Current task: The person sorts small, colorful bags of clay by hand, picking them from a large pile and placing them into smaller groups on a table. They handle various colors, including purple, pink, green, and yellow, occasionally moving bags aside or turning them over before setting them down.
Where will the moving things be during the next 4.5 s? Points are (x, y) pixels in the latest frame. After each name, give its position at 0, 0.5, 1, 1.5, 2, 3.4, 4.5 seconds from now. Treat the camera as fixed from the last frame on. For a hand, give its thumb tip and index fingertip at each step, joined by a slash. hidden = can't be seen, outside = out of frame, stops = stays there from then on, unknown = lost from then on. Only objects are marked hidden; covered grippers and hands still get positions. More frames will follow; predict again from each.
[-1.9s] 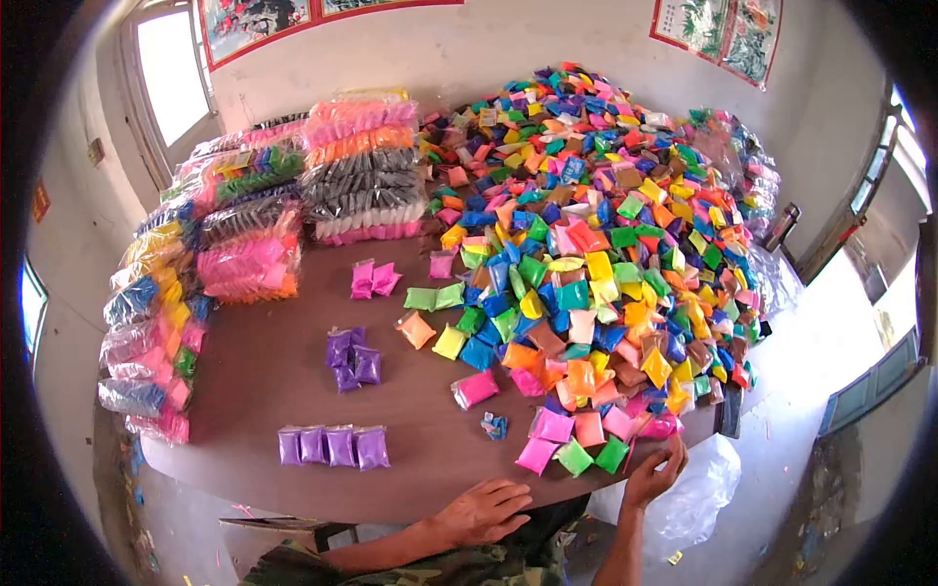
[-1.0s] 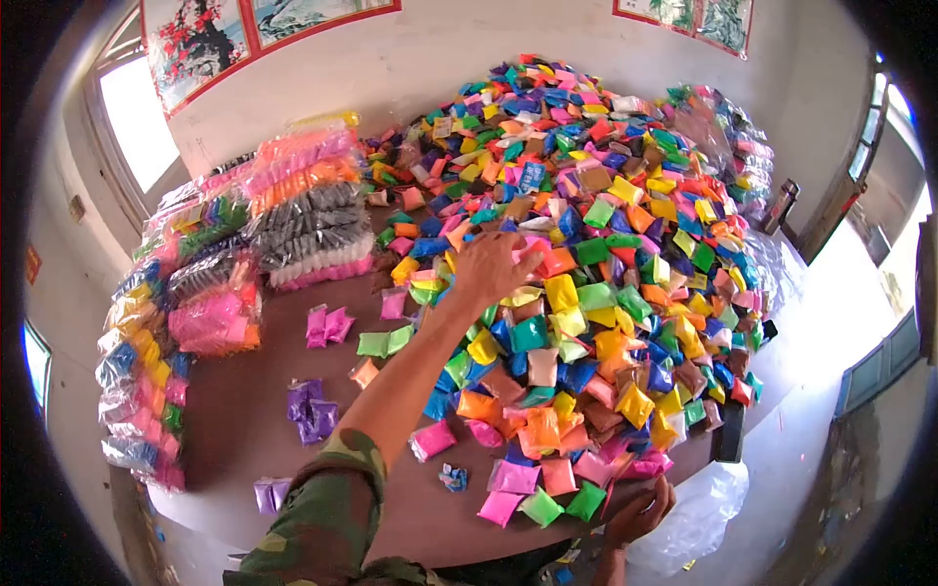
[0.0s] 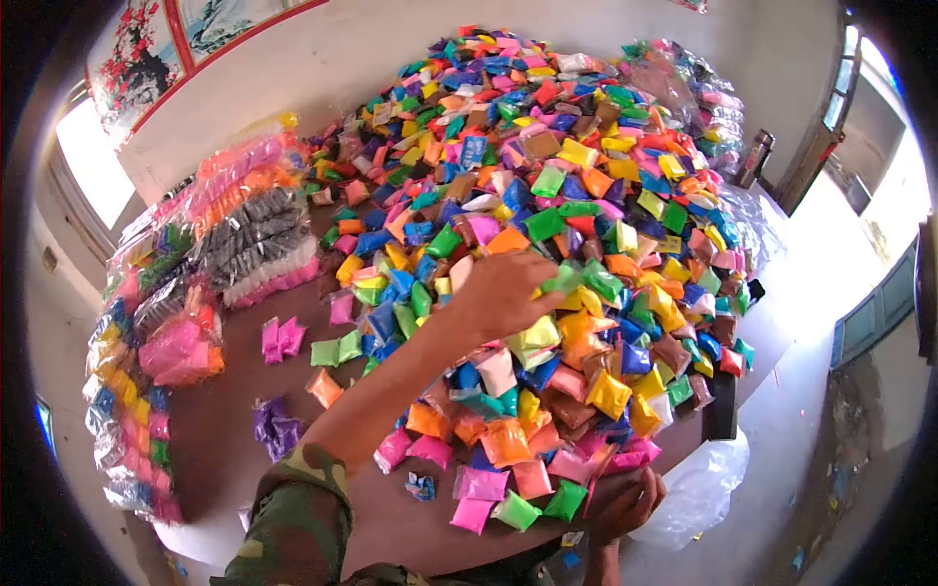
left hand: (557, 298)/(553, 275) (610, 241)/(601, 213) (483, 238)/(473, 214) (462, 269)/(452, 256) (583, 254)/(577, 232) (422, 239)/(412, 231) (483, 239)/(504, 213)

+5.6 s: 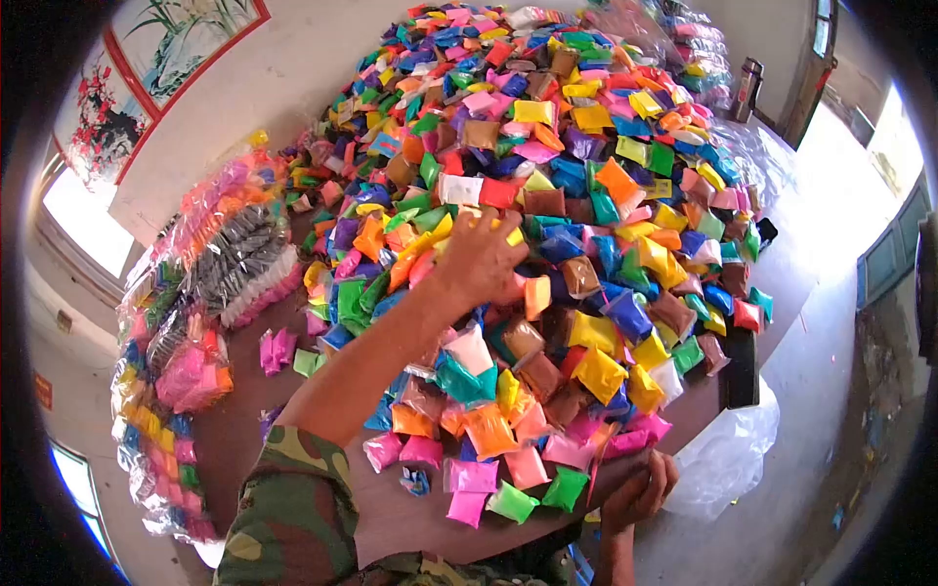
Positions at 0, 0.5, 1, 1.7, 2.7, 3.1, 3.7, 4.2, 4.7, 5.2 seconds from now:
left hand: (513, 271)/(513, 251) (439, 179)/(434, 165) (428, 190)/(418, 165) (523, 257)/(522, 250) (408, 192)/(390, 168) (400, 226)/(393, 206) (373, 230)/(360, 204) (249, 399)/(245, 381) (401, 575)/(390, 564) (414, 572)/(400, 557)
right hand: (646, 472)/(654, 455) (645, 471)/(652, 454) (644, 472)/(654, 454) (646, 473)/(654, 454) (646, 474)/(655, 454) (645, 473)/(654, 453) (649, 471)/(657, 450) (648, 462)/(659, 443) (637, 481)/(649, 463) (561, 529)/(576, 517)

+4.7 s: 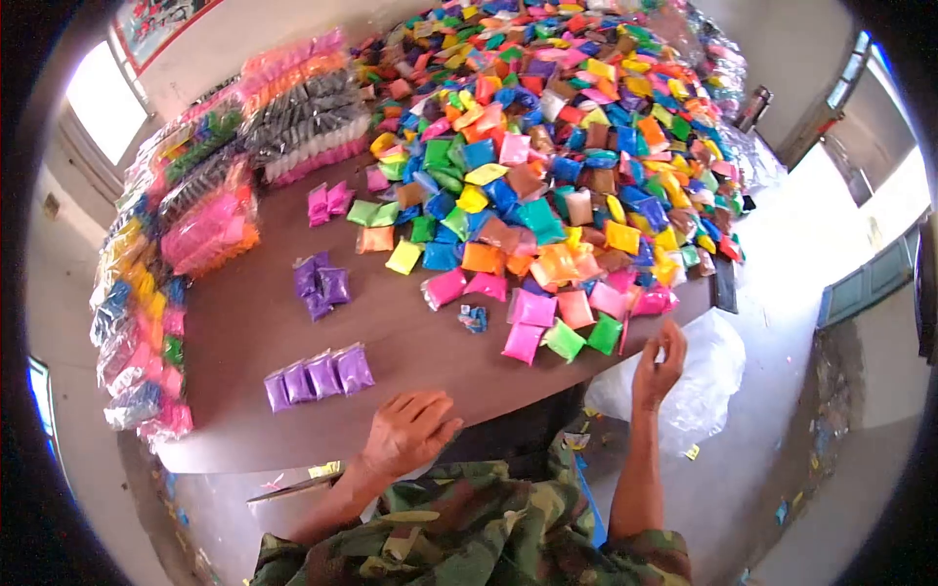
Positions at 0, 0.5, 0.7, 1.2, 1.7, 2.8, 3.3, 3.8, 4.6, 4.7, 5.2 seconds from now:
left hand: (450, 423)/(445, 404) (458, 425)/(450, 402) (457, 422)/(452, 399) (455, 421)/(450, 398) (455, 421)/(450, 398) (456, 418)/(446, 396) (398, 409)/(386, 388) (361, 389)/(349, 362) (384, 382)/(364, 355) (397, 375)/(378, 346) (457, 343)/(445, 320)
right hand: (657, 340)/(667, 323) (605, 368)/(622, 351) (608, 366)/(624, 350) (629, 312)/(638, 296) (606, 318)/(614, 303) (519, 345)/(523, 320) (521, 347)/(532, 322) (522, 348)/(535, 325) stops

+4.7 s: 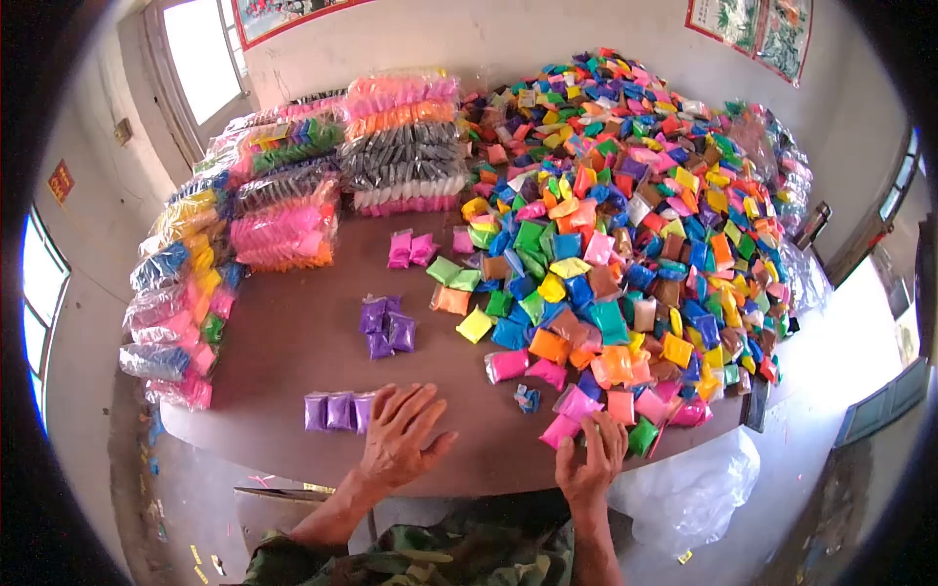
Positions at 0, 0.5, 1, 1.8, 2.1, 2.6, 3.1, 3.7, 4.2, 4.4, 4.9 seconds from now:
dark blue-purple clay bag: hidden hidden hidden hidden hidden (623, 203) (448, 241) (403, 315) (477, 344) (516, 326) hidden
left hand: (449, 435)/(440, 406) (513, 420)/(509, 397) (513, 298)/(506, 293) (543, 162)/(537, 156) (556, 177)/(556, 172) (615, 200)/(608, 199) (442, 225)/(443, 237) (400, 299)/(397, 305) (473, 333)/(472, 329) (497, 332)/(497, 310) (604, 306)/(606, 285)

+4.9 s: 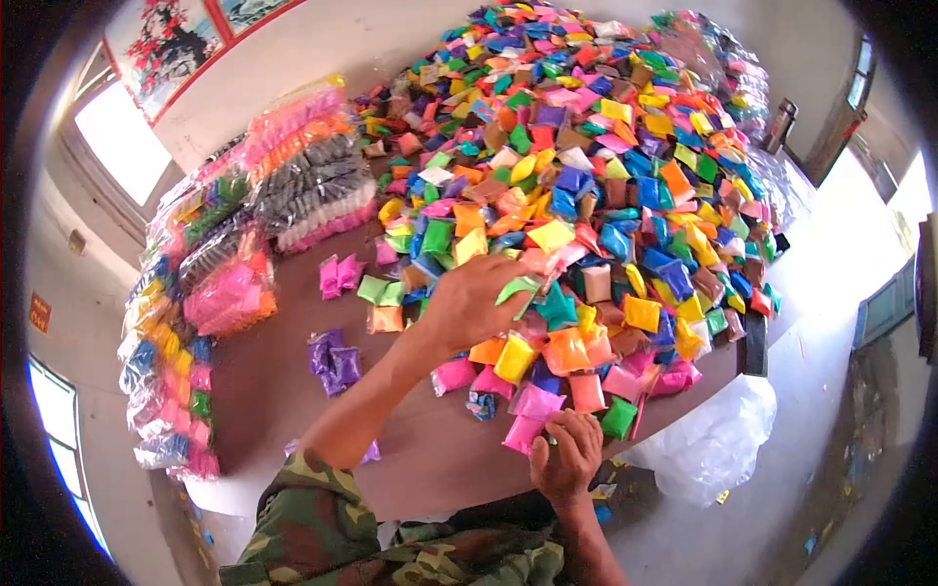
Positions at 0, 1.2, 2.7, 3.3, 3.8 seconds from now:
green clay bag: (516, 292) (546, 293) stops
left hand: (526, 298)/(523, 272) (483, 214)/(486, 198) (564, 272)/(547, 236) (538, 232)/(524, 229) (509, 220)/(506, 211)
right hand: (541, 437)/(552, 428) (546, 437)/(555, 428) (716, 392)/(717, 385) (710, 355)/(711, 354) (710, 355)/(708, 357)

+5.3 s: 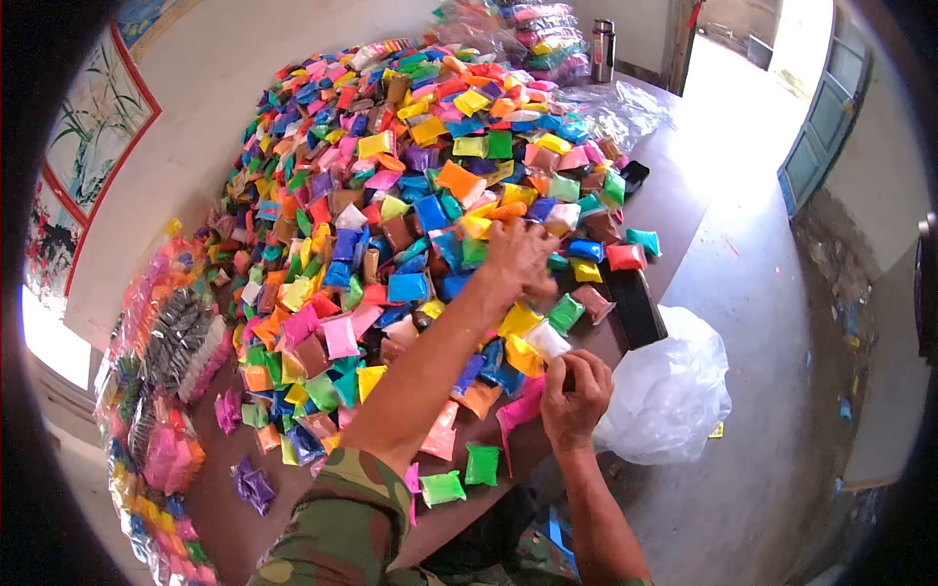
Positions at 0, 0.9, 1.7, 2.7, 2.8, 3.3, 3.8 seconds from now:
left hand: (545, 284)/(548, 245) (350, 270)/(349, 249) (309, 281)/(304, 274) (495, 231)/(485, 212) (510, 224)/(506, 209) (418, 210)/(413, 188) (348, 227)/(338, 208)

